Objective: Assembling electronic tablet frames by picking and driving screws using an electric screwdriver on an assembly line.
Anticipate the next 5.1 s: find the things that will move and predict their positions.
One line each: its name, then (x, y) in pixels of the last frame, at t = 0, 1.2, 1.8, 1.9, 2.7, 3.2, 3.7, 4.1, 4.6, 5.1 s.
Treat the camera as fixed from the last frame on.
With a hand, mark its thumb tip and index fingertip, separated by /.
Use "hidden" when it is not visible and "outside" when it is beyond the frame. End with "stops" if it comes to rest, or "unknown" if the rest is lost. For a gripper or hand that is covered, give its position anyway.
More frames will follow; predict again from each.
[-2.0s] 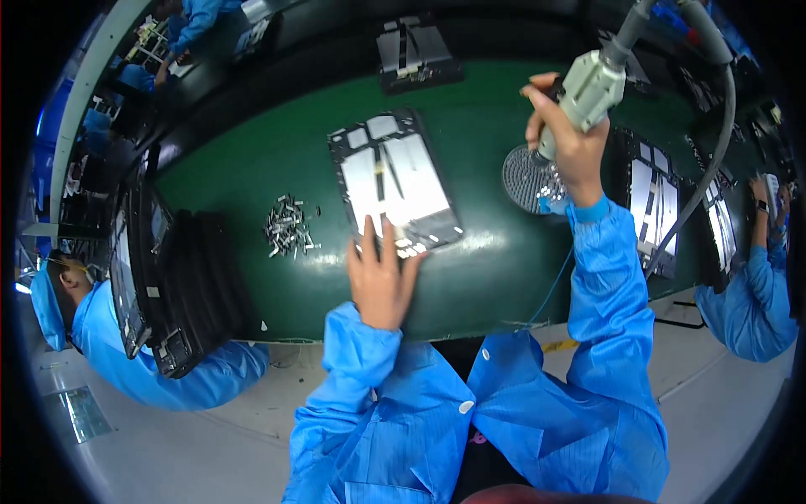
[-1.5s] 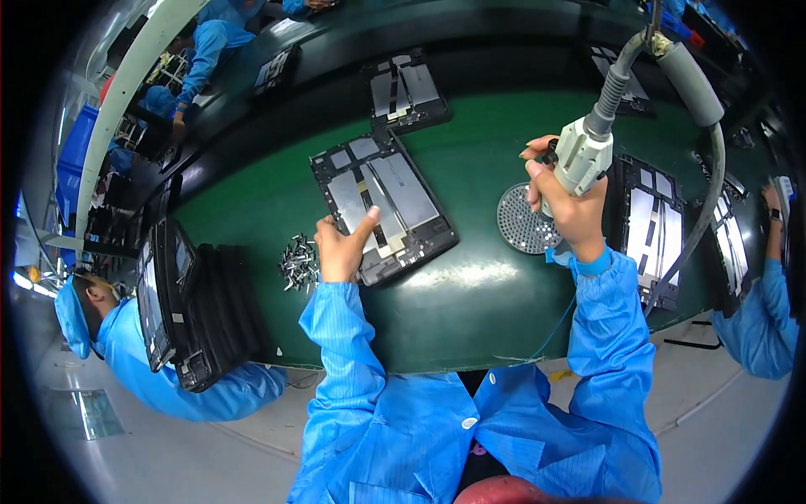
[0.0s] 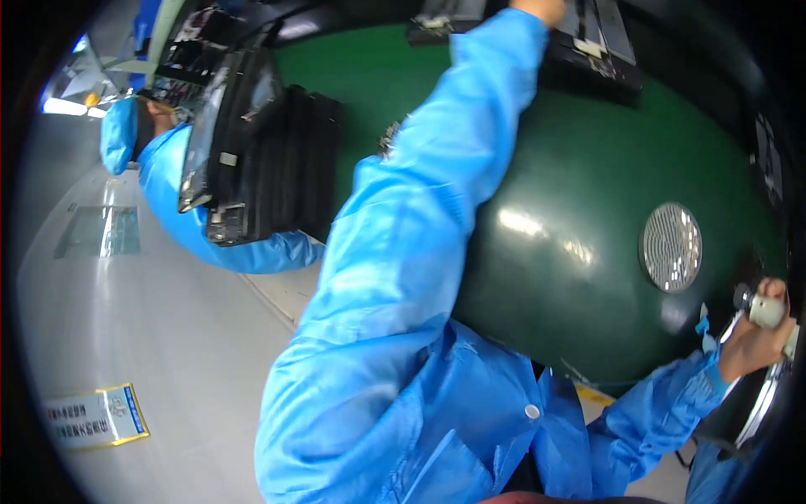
pale green electric screwdriver: (768, 311) (736, 265) (690, 264) (689, 264) (693, 259) (684, 203) (572, 151) (557, 149) stops
black and silver tablet frame: (586, 38) (471, 26) stops
black and silver tablet frame: (447, 13) (447, 13) (447, 13) (447, 13) (447, 13) (447, 13) (564, 285) stops
small metal strip: hidden (449, 118) (519, 111) (515, 108) (524, 110) (551, 161) (558, 170) (551, 168) hidden hidden
left hand: outside (449, 111)/(449, 100) (515, 121)/(513, 106) (510, 115)/(510, 103) (515, 117)/(519, 108) (535, 160)/(538, 157) (542, 168)/(549, 161) stops
right hand: (786, 303)/(778, 282) (732, 228)/(727, 224) (706, 223)/(696, 219) (706, 222)/(696, 218) (697, 211)/(697, 206) (682, 145)/(663, 134) (566, 85)/(553, 90) (549, 86)/(539, 96) (553, 88)/(545, 99) (548, 87)/(543, 103)

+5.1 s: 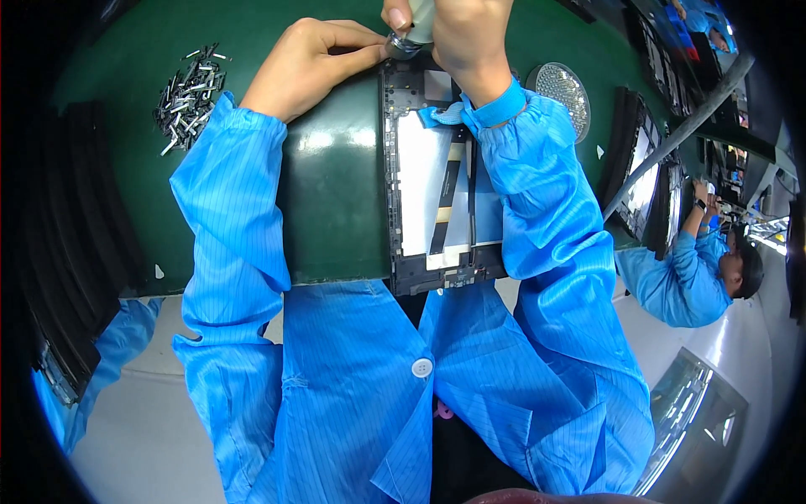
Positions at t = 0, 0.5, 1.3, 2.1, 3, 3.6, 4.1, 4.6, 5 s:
pale green electric screwdriver: (419, 19) (416, 16) (653, 51) (651, 70) (647, 66) (673, 103) (674, 109) (675, 104) (657, 105)
black and silver tablet frame: (450, 176) (447, 177) (414, 148) outside outside stops
black and silver tablet frame: hidden hidden outside outside outside (442, 163) (459, 176) stops
small metal strip: hidden hidden hidden hidden hidden hidden hidden (170, 49) (179, 65)
left hand: (378, 53)/(380, 46) (376, 56)/(377, 48) (413, 258)/(420, 202) outside outside (399, 167)/(368, 112) (193, 46)/(185, 41) (170, 44)/(159, 47) (171, 61)/(163, 69)
right hand: outside outside (611, 14)/outside (639, 69)/(638, 64) (633, 66)/(629, 68) (637, 73)/(636, 58) (643, 81)/(645, 63) (640, 78)/(638, 58) (636, 74)/(637, 62)

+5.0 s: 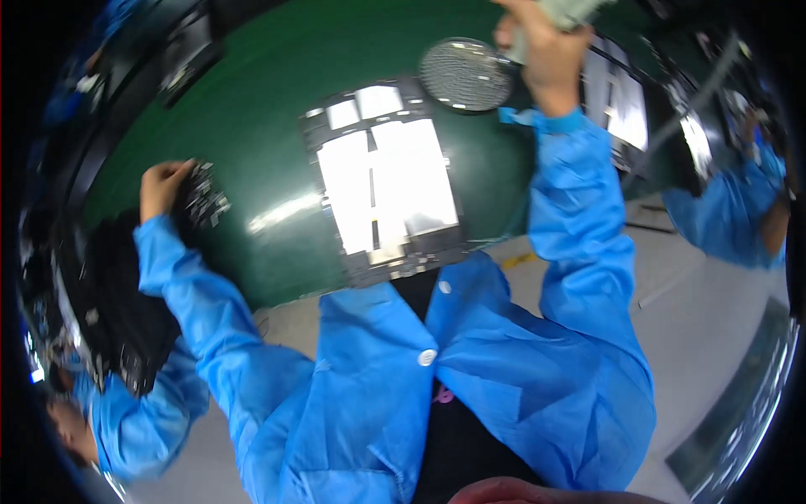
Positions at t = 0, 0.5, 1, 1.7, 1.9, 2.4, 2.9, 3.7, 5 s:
pale green electric screwdriver: (560, 13) (531, 37) (500, 57) (497, 57) (499, 53) outside (319, 84) (294, 114) (297, 95)
black and silver tablet frame: (384, 180) (384, 180) (384, 180) (384, 180) (384, 180) (384, 180) (390, 199) (397, 196) (387, 199)
small metal strip: (195, 163) (288, 83) (309, 87) (314, 118) (290, 109) (323, 113) (331, 117) hidden hidden
left hand: (188, 162)/(185, 168) (273, 90)/(274, 80) (292, 94)/(299, 90) (294, 123)/(301, 117) (277, 122)/(280, 114) (305, 122)/(309, 116) (317, 126)/(316, 117) (313, 128)/(317, 114) (315, 165)/(297, 142)
right hand: outside (487, 8)/(476, 14) (489, 10)/(476, 13) (487, 11)/(475, 16) (482, 8)/(472, 12) outside (272, 26)/(267, 37) (247, 65)/(250, 81) (249, 79)/(251, 77)

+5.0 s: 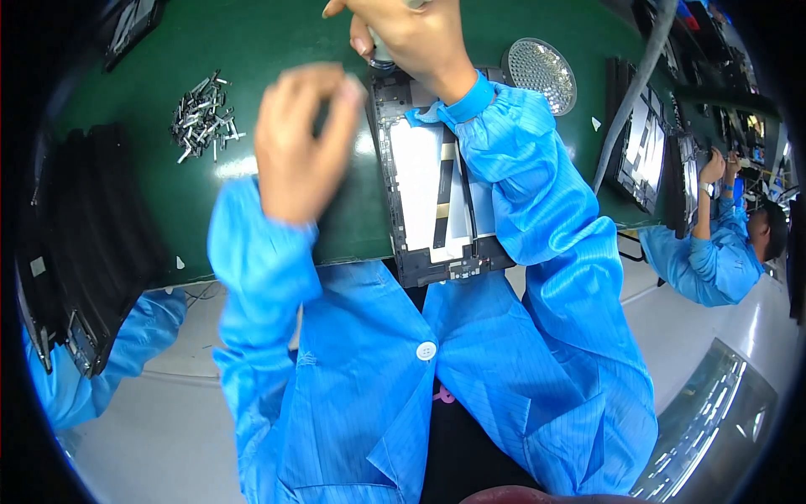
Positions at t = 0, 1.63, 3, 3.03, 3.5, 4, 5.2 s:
pale green electric screwdriver: (383, 35) (642, 82) (641, 52) (640, 52) (645, 55) (642, 65) (568, 76)
black and silver tablet frame: (443, 176) outside hidden hidden hidden hidden hidden
small metal strip: hidden hidden (225, 149) (227, 149) (267, 93) (359, 53) (344, 63)
left hand: (366, 119)/(352, 88) outside (214, 158)/(214, 143) (214, 160)/(215, 145) (260, 109)/(254, 97) (339, 59)/(343, 52) (330, 66)/(339, 57)
right hand: outside (608, 59)/(607, 52) (599, 30)/(588, 19) (599, 30)/(589, 19) (600, 35)/(593, 23) (613, 44)/(610, 32) (574, 31)/(566, 28)

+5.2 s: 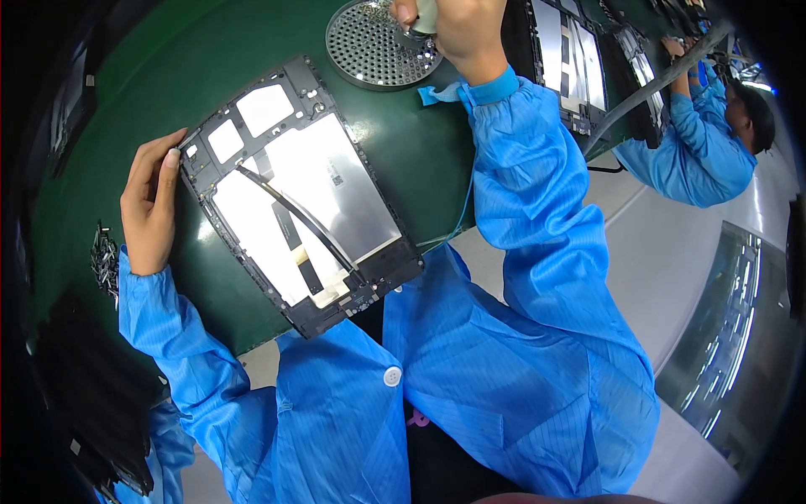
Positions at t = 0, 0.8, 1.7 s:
pale green electric screwdriver: (426, 15) (420, 10) (146, 140)
black and silver tablet frame: (297, 199) (299, 200) (316, 214)
small metal strip: (186, 139) (185, 138) (217, 129)
left hand: (173, 153)/(181, 134) (171, 154)/(179, 138) (206, 145)/(212, 132)
right hand: outside outside (85, 114)/(93, 125)

